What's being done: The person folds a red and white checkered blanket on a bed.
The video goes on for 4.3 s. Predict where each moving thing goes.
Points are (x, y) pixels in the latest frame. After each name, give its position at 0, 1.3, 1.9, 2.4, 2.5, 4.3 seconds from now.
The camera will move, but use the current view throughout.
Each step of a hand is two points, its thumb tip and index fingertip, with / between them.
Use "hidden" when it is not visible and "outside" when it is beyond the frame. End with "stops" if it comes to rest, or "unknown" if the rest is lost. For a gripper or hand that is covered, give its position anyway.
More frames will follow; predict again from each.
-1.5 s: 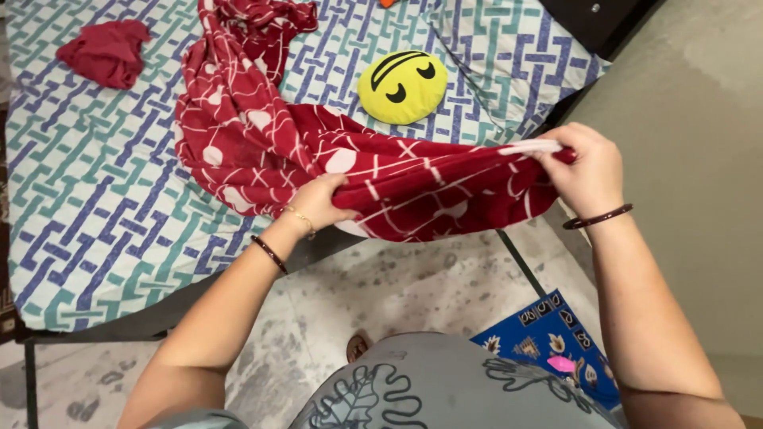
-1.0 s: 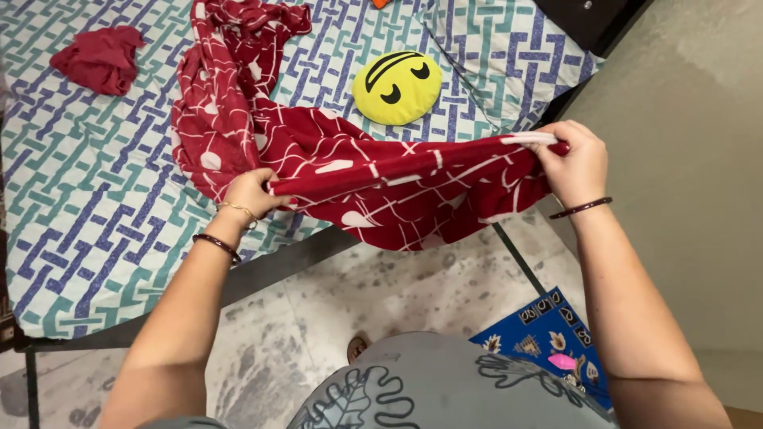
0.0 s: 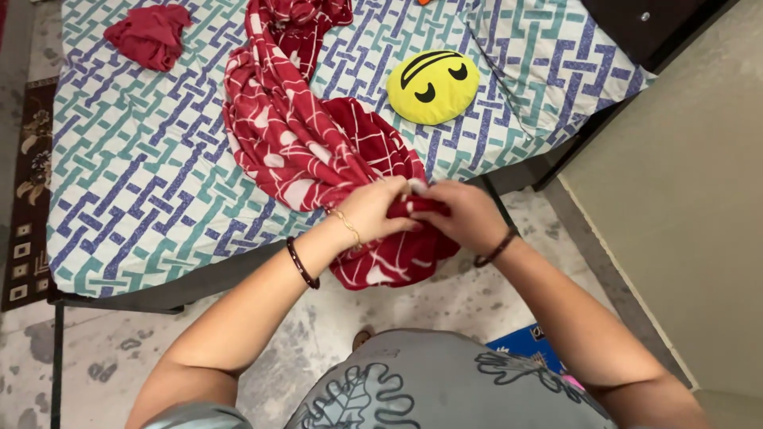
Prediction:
red and white checkered blanket: (328, 155) (406, 73) (406, 151) (397, 163) (389, 163) (176, 77)
left hand: (414, 220)/(406, 197) outside (291, 145)/(281, 136) (340, 137)/(329, 125) (360, 136)/(350, 122) outside
right hand: (419, 219)/(419, 203) (606, 26)/(621, 16) (614, 71)/(623, 64) (595, 112)/(611, 94) (554, 120)/(579, 85) (391, 128)/(378, 96)

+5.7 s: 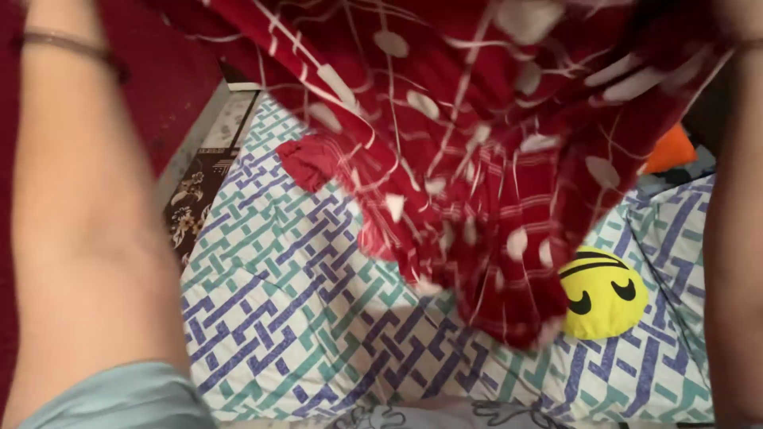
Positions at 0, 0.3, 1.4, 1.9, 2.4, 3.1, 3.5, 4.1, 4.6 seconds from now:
red and white checkered blanket: hidden (293, 201) (319, 358) (376, 410) outside outside outside outside outside

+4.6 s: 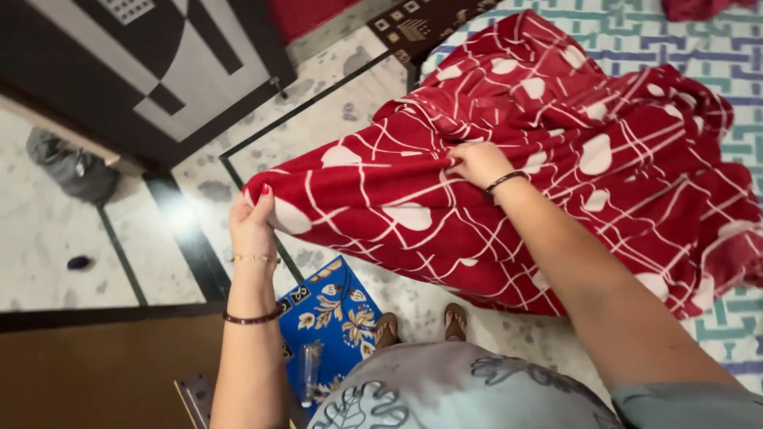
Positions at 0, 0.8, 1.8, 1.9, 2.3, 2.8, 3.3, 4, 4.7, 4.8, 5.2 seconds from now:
red and white checkered blanket: (536, 179) (580, 169) (554, 216) (552, 216) (545, 195) (569, 188) (613, 193) (632, 168) (628, 138) (609, 166) (615, 139)
left hand: (268, 190)/(271, 180) (371, 181)/(376, 173) (430, 183)/(457, 186) (426, 177)/(455, 181) (372, 154)/(413, 162) (373, 154)/(365, 145) (470, 210)/(447, 140) (446, 174)/(452, 161) (425, 182)/(431, 167) (421, 178)/(425, 163) (365, 142)/(367, 126)
right hand: (450, 172)/(449, 158) (393, 214)/(402, 182) (531, 155)/(527, 123) (522, 162)/(513, 126) (554, 126)/(549, 115) (573, 131)/(567, 117) (489, 190)/(484, 179) (570, 159)/(563, 147) (542, 163)/(536, 150) (567, 133)/(561, 122) (569, 167)/(568, 154)

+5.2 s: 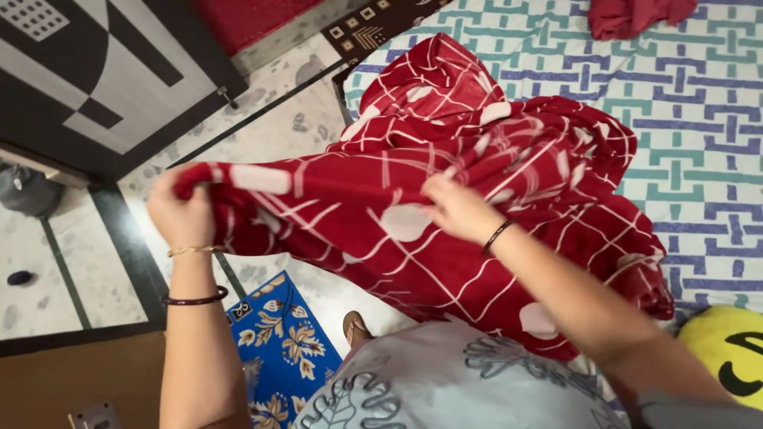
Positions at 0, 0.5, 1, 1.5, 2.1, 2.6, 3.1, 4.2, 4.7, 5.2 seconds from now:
red and white checkered blanket: (465, 179) (427, 193) (467, 171) (439, 174) (146, 206) (117, 193) (48, 204) (204, 109) (203, 143) (246, 153)
left hand: (198, 184)/(196, 168) (192, 175)/(188, 161) (342, 164)/(344, 150) (203, 166)/(197, 153) outside outside outside unknown
right hand: (428, 204)/(431, 190) (479, 193)/(489, 184) (485, 191)/(496, 193) (401, 220)/(407, 177) (231, 201)/(245, 185) (321, 169)/(325, 156) (350, 219)/(355, 219) (352, 213)/(350, 205) (461, 256)/(448, 240) (562, 198)/(551, 206)

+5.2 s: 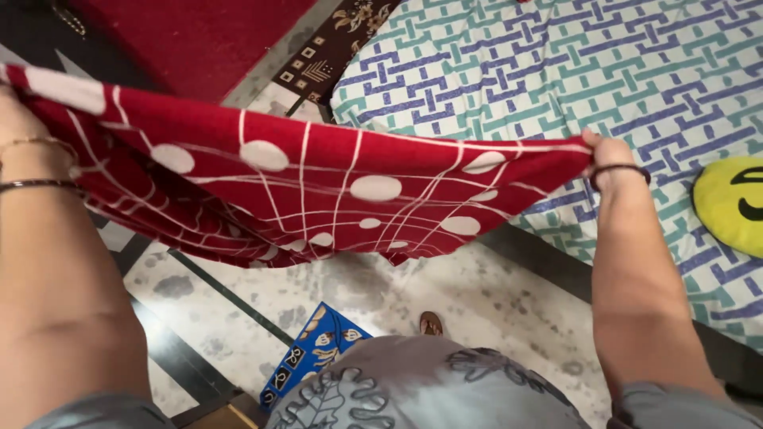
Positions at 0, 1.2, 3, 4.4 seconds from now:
red and white checkered blanket: (310, 185) (314, 205) (561, 144) (543, 103)
left hand: outside (63, 187)/(47, 184) outside (508, 113)/(500, 119)
right hand: (589, 127)/(581, 138) (551, 61)/(547, 62) outside (519, 108)/(516, 107)

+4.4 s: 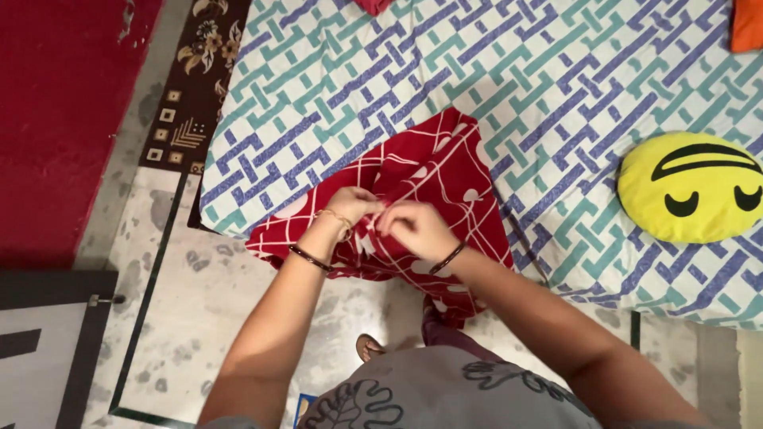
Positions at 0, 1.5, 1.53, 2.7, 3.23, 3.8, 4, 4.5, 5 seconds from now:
red and white checkered blanket: (417, 191) (299, 287) (289, 293) outside outside outside outside outside outside
left hand: (386, 204)/(382, 206) (96, 378)/(111, 345) (79, 390)/(96, 359) outside outside outside outside outside outside
right hand: (390, 225)/(386, 225) (390, 160)/(384, 145) (380, 163)/(373, 145) (257, 238)/(234, 240) (247, 301)/(235, 294) (201, 265)/(212, 237) (165, 398)/(175, 369) outside outside

